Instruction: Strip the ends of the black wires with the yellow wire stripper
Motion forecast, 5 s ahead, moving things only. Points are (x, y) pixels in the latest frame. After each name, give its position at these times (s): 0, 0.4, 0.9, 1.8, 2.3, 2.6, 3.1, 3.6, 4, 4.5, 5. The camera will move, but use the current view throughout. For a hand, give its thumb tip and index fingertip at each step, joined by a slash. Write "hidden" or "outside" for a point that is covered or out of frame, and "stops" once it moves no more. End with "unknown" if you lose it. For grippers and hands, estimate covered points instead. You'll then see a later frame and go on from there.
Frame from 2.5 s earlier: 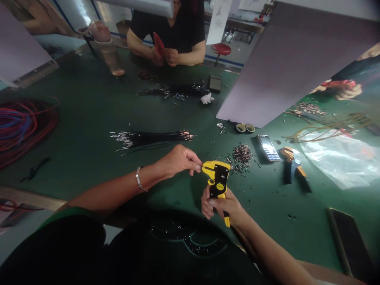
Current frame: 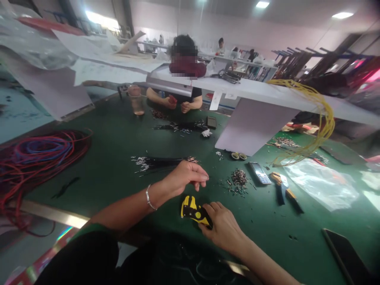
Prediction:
yellow and black wire stripper: (198, 215) (206, 215) (206, 215) (206, 215) (206, 215) (206, 215) (206, 215) (206, 215) (206, 215) (200, 216) (215, 210)
thin black wire: (208, 177) (212, 179) (214, 178) (221, 194) (219, 193) (220, 193) (219, 194) (218, 197) (215, 191) (211, 182) (208, 176)
left hand: (209, 179)/(207, 180) (211, 179)/(210, 179) (215, 180)/(214, 180) (219, 197)/(219, 199) (216, 194)/(220, 198) (219, 194)/(220, 200) (216, 196)/(218, 201) (215, 198)/(213, 207) (212, 189)/(214, 197) (210, 183)/(212, 188) (208, 177)/(209, 181)
right hand: (205, 223)/(203, 212) (253, 231)/(243, 224) (266, 237)/(263, 234) (227, 200)/(222, 198) (224, 196)/(220, 197) (224, 194)/(222, 196) (223, 197)/(218, 198) (221, 200)/(220, 203) (217, 204)/(216, 202) (211, 226)/(208, 212) (225, 222)/(221, 209)

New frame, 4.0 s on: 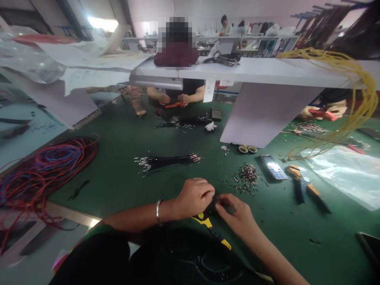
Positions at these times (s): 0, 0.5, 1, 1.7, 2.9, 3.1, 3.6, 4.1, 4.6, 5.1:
yellow and black wire stripper: (203, 219) (201, 217) (216, 211) (235, 195) (243, 173) (243, 174) (241, 177) (244, 180) (226, 193) (226, 194)
thin black wire: (214, 192) (208, 183) (205, 177) (209, 168) (212, 179) (212, 180) (213, 189) (209, 178) (208, 171) (207, 174)
left hand: (211, 190)/(213, 198) (207, 184)/(210, 189) (205, 178)/(206, 182) (209, 170)/(210, 172) (214, 181)/(215, 182) (214, 182)/(214, 184) (213, 191)/(213, 194) (211, 180)/(210, 180) (208, 173)/(207, 174) (209, 176)/(208, 177)
right hand: (218, 205)/(217, 203) (214, 227)/(209, 212) (228, 224)/(224, 209) (233, 222)/(219, 197) (235, 198)/(227, 177) (234, 199)/(226, 177) (236, 203)/(225, 186) (237, 206)/(226, 185) (228, 221)/(211, 198) (225, 218)/(213, 202)

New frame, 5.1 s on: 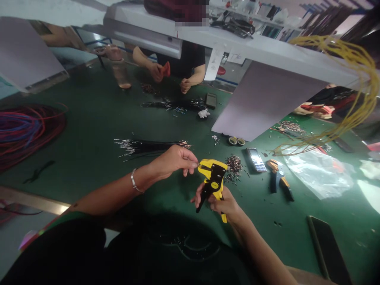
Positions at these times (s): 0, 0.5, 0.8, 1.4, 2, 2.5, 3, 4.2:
yellow and black wire stripper: (214, 185) (214, 185) (215, 187) (216, 189) (215, 190) (215, 192) (217, 190) (220, 178)
thin black wire: (198, 165) (195, 166) (197, 167) (196, 167) (197, 166) (197, 167) (197, 166) (204, 170)
right hand: (209, 208)/(200, 192) (208, 208)/(202, 196) (208, 205)/(202, 197) (206, 205)/(205, 201) (204, 208)/(205, 203) (204, 208)/(206, 204) (206, 206)/(208, 202) (211, 192)/(209, 181)

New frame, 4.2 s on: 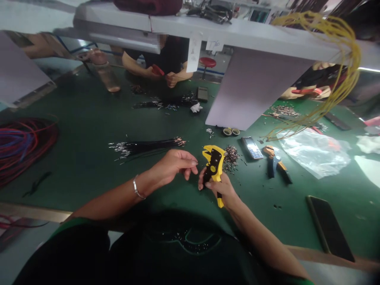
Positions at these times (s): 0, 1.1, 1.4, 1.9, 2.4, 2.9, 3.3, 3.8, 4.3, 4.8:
yellow and black wire stripper: (214, 169) (202, 178) (204, 184) (208, 175) (208, 176) (206, 185) (201, 186) (201, 186) (205, 175) (207, 176)
thin black wire: (197, 164) (190, 166) (195, 169) (202, 172) (198, 173) hidden hidden hidden (202, 172) (199, 169)
left hand: (198, 164)/(197, 165) (204, 174)/(199, 174) (202, 175)/(197, 176) (205, 175)/(203, 176) (200, 175)/(202, 175) (203, 178)/(199, 180) (204, 177)/(199, 178) (205, 175)/(199, 177) (203, 176)/(203, 176) (202, 172)/(201, 173)
right hand: (205, 184)/(203, 174) (205, 185)/(203, 173) (205, 186)/(205, 172) (204, 189)/(203, 182) (202, 187)/(203, 181) (206, 187)/(205, 176) (207, 186)/(205, 178) (208, 187)/(205, 180) (204, 188)/(206, 186) (200, 186)/(201, 184)

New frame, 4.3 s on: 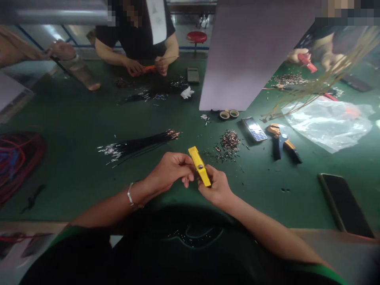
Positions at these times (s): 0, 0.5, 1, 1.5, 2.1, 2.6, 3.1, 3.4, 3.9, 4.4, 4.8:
right hand: (201, 183)/(202, 181) (196, 182)/(197, 179) (196, 182)/(195, 179) (196, 182)/(195, 179) (196, 181)/(195, 180) (194, 179)/(195, 179) stops

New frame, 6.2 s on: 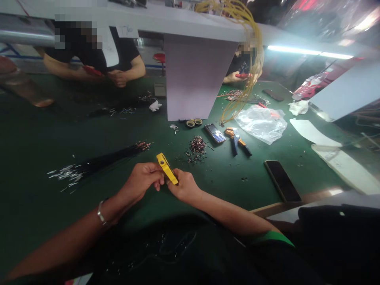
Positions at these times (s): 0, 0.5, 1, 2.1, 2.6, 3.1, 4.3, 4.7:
yellow and black wire stripper: (168, 171) (168, 171) (178, 165) (181, 158) (182, 158) (181, 159) (175, 167) (174, 169)
left hand: (163, 177)/(164, 177) (162, 175)/(164, 175) (164, 171)/(163, 173) (166, 172)/(167, 173) (163, 173)/(167, 173) (162, 174)/(169, 175) (161, 169)/(160, 168) (162, 171)/(160, 172)
right hand: (169, 182)/(171, 182) (169, 181)/(171, 181) (170, 175)/(174, 173) (175, 180)/(173, 165) (176, 181)/(173, 164) (175, 182)/(172, 164) (173, 189)/(168, 174) (173, 191)/(171, 182)

